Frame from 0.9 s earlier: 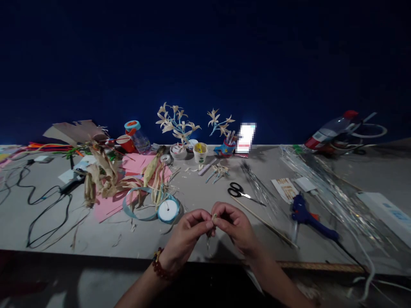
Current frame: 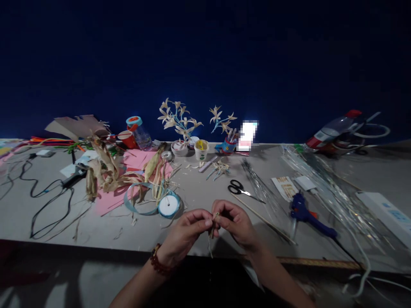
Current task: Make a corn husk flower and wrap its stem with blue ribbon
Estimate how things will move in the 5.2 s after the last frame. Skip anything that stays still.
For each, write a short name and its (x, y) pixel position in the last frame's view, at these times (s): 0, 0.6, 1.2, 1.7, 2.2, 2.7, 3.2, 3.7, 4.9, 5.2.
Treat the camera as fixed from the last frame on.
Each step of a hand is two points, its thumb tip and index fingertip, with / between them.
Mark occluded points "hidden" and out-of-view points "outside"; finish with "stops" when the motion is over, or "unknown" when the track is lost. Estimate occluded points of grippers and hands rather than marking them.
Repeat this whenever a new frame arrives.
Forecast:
thin corn husk flower stem: (211, 231) (211, 227) (211, 220) (206, 216) (208, 216) (255, 190) (273, 190) (262, 189) (277, 181) (262, 183)
blue hot glue gun: (306, 215) (306, 215) (306, 215) (306, 208) (303, 210) (303, 212) (308, 212) (326, 211) outside (375, 232)
small printed paper packet: (285, 188) (285, 188) (285, 188) (285, 188) (285, 188) (285, 188) (288, 185) (297, 191) (289, 193) (287, 194)
left hand: (213, 220)/(213, 225) (212, 223)/(210, 223) (212, 213)/(210, 218) (208, 209)/(205, 214) (210, 209)/(207, 216) (255, 190)/(257, 193) (279, 197)/(277, 189) (262, 191)/(262, 193) (285, 178)/(283, 175) (267, 175)/(261, 180)
right hand: (214, 217)/(216, 219) (214, 216)/(215, 219) (213, 209)/(215, 214) (302, 216)/(299, 205) (312, 221)/(305, 208) (313, 223)/(305, 209) (316, 221)/(311, 209) (330, 221)/(329, 209) outside (341, 228)/(333, 222)

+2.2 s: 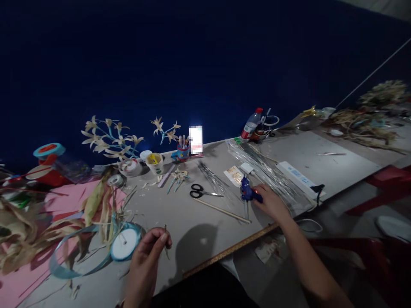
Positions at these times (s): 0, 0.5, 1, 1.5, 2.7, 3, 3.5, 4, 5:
thin corn husk flower stem: (166, 241) (208, 192) (226, 183) (217, 186) (226, 176) (210, 185) (163, 234) (161, 241) (162, 247)
blue hot glue gun: (249, 192) (249, 194) (253, 193) (262, 188) (334, 175) (282, 201) (189, 246) (190, 252) (196, 254)
left hand: (166, 233)/(166, 240) (208, 192)/(210, 194) (231, 188)/(229, 181) (217, 188)/(218, 190) (230, 171)/(229, 168) (212, 177)/(210, 182) (163, 224)/(164, 230) (163, 230)/(163, 237) (167, 233)/(165, 242)
right hand: (256, 199)/(250, 190) (257, 200)/(250, 191) (258, 198)/(253, 190) (265, 195)/(262, 185) (319, 182)/(305, 180) (265, 204)/(260, 201) (192, 244)/(192, 237) (192, 245)/(195, 248) (207, 235)/(200, 235)

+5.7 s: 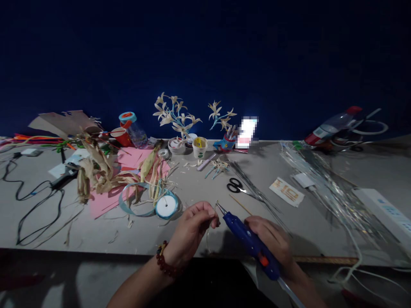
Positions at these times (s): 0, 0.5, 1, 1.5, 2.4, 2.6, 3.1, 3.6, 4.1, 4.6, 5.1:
thin corn husk flower stem: (211, 220) (211, 219) (212, 219) (212, 220) (191, 215) (186, 213) (184, 206) (181, 213) (176, 203) (192, 209) (195, 214)
blue hot glue gun: (252, 244) (251, 243) (254, 241) (255, 244) (282, 216) (302, 216) (297, 222) (297, 226) stops
small corn husk petal: hidden hidden hidden hidden hidden hidden hidden hidden (190, 167) (199, 199) (201, 206)
left hand: (215, 211)/(213, 218) (215, 211)/(213, 217) (215, 212)/(215, 218) (216, 212)/(214, 219) (193, 206)/(189, 214) (187, 207)/(185, 213) (184, 198)/(183, 205) (179, 208)/(180, 214) (175, 197)/(175, 203) (188, 202)/(188, 204) (194, 206)/(194, 209)
right hand: (255, 230)/(246, 232) (255, 228)/(246, 232) (257, 228)/(248, 231) (257, 229)/(248, 233) (289, 220)/(278, 213) (310, 220)/(304, 213) (288, 212)/(288, 205) (181, 165)/(181, 159) (189, 171)/(190, 172) (204, 200)/(205, 203) (211, 210)/(196, 208)

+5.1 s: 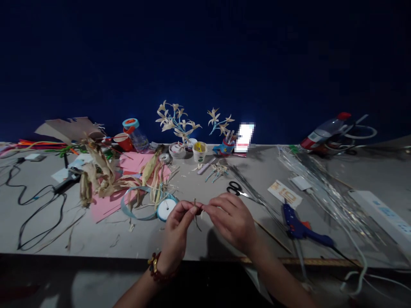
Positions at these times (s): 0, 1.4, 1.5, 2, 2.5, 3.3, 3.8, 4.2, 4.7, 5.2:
thin corn husk flower stem: (196, 215) (211, 219) (211, 219) (211, 219) (210, 221) (209, 223) (209, 222) (208, 221) (207, 229) (207, 222)
small corn husk petal: (202, 207) (215, 207) (215, 207) (215, 206) (218, 204) (219, 207) (218, 205) (211, 206) (202, 210) (208, 210)
left hand: (195, 207)/(195, 210) (213, 212)/(211, 218) (213, 212)/(211, 217) (212, 211)/(211, 216) (211, 213)/(210, 218) (210, 214)/(210, 220) (210, 214)/(210, 220) (208, 211)/(208, 216) (210, 217)/(205, 230) (207, 215)/(206, 217)
right hand: (212, 211)/(198, 208) (216, 205)/(220, 208) (216, 205)/(220, 208) (216, 204)/(220, 207) (216, 206)/(220, 207) (214, 208)/(218, 208) (214, 206)/(217, 205) (217, 209)/(216, 205) (210, 216)/(210, 218) (209, 212)/(213, 218)

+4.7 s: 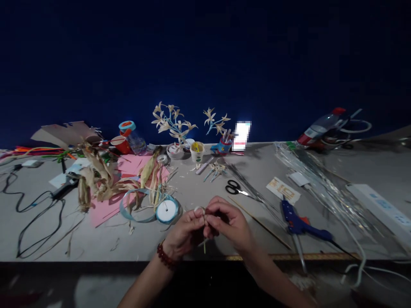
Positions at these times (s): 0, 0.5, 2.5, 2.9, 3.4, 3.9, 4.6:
thin corn husk flower stem: (205, 229) (205, 222) (183, 213) (182, 210) (194, 207) (208, 210) (216, 213)
small corn husk petal: (200, 210) (206, 209) (179, 200) (178, 198) (190, 190) (201, 198) (210, 204)
left hand: (207, 217)/(204, 230) (205, 215)/(204, 217) (179, 210)/(182, 217) (178, 206)/(182, 212) (191, 200)/(194, 203) (204, 209)/(207, 212) (212, 212)/(218, 215)
right hand: (207, 216)/(208, 218) (206, 212)/(211, 218) (195, 168)/(197, 163) (195, 166)/(196, 165) (210, 188)/(212, 190) (218, 202)/(219, 204) (221, 209)/(224, 214)

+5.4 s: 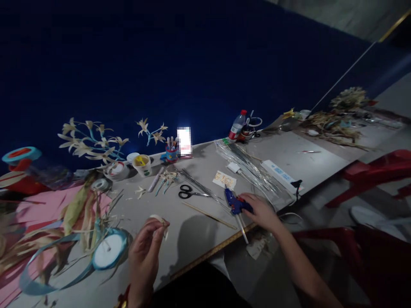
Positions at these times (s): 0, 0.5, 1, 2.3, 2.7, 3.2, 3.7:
thin corn husk flower stem: (166, 231) (162, 230) (162, 235) (150, 243) stops
blue hot glue gun: (237, 204) (250, 186) (209, 233) (200, 234) (201, 234) (201, 237) (199, 237)
small corn husk petal: (157, 218) (153, 215) (158, 212) (150, 219) stops
left hand: (160, 229)/(162, 228) (159, 226)/(161, 226) (159, 224)/(162, 228) (150, 232)/(153, 238) stops
right hand: (246, 208)/(239, 199) (251, 194)/(248, 188) (195, 239)/(194, 228) (182, 241)/(189, 238) (184, 242)/(190, 238) stops

